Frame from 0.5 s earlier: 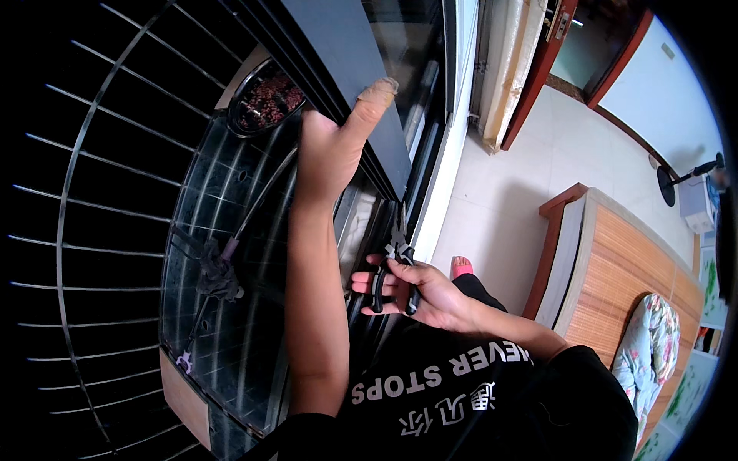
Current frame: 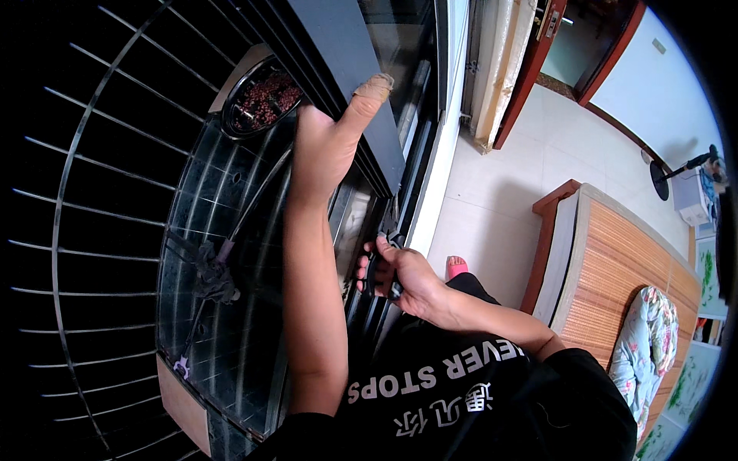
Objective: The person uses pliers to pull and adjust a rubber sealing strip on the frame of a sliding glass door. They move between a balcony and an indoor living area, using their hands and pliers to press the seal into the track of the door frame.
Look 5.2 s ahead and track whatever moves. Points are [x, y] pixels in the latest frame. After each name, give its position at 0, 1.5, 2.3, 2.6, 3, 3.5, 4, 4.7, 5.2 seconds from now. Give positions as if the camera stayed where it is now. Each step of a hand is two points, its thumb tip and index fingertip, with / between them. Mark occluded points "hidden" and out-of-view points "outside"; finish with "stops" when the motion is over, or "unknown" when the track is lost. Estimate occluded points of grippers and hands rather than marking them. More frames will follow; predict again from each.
black-handled needle-nose pliers: [387, 242] [400, 245] [392, 238] [400, 234] [405, 239] [393, 244] [390, 241] [389, 248] [396, 247]
left hand: [381, 89]/[377, 73] [384, 90]/[380, 74] [387, 90]/[379, 76] [384, 89]/[376, 77] [385, 91]/[380, 76] [384, 95]/[379, 78] [382, 90]/[379, 88] [385, 95]/[383, 83] [386, 97]/[385, 84]
right hand: [380, 236]/[370, 252] [394, 249]/[379, 257] [381, 238]/[371, 253] [391, 235]/[381, 252] [400, 243]/[386, 254] [386, 252]/[374, 258] [382, 242]/[372, 253] [385, 254]/[370, 261] [389, 256]/[372, 260]

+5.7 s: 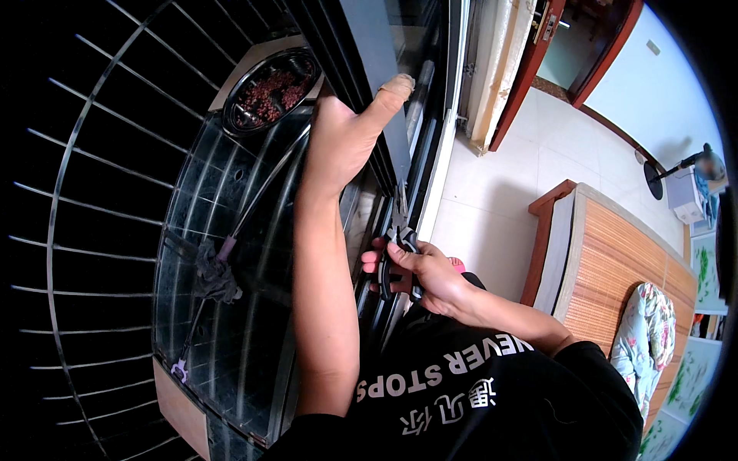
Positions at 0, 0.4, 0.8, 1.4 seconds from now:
black-handled needle-nose pliers: [401, 236] [408, 231] [416, 225] [408, 233]
right hand: [391, 241]/[377, 248] [399, 232]/[387, 246] [415, 231]/[398, 243] [404, 238]/[385, 246]

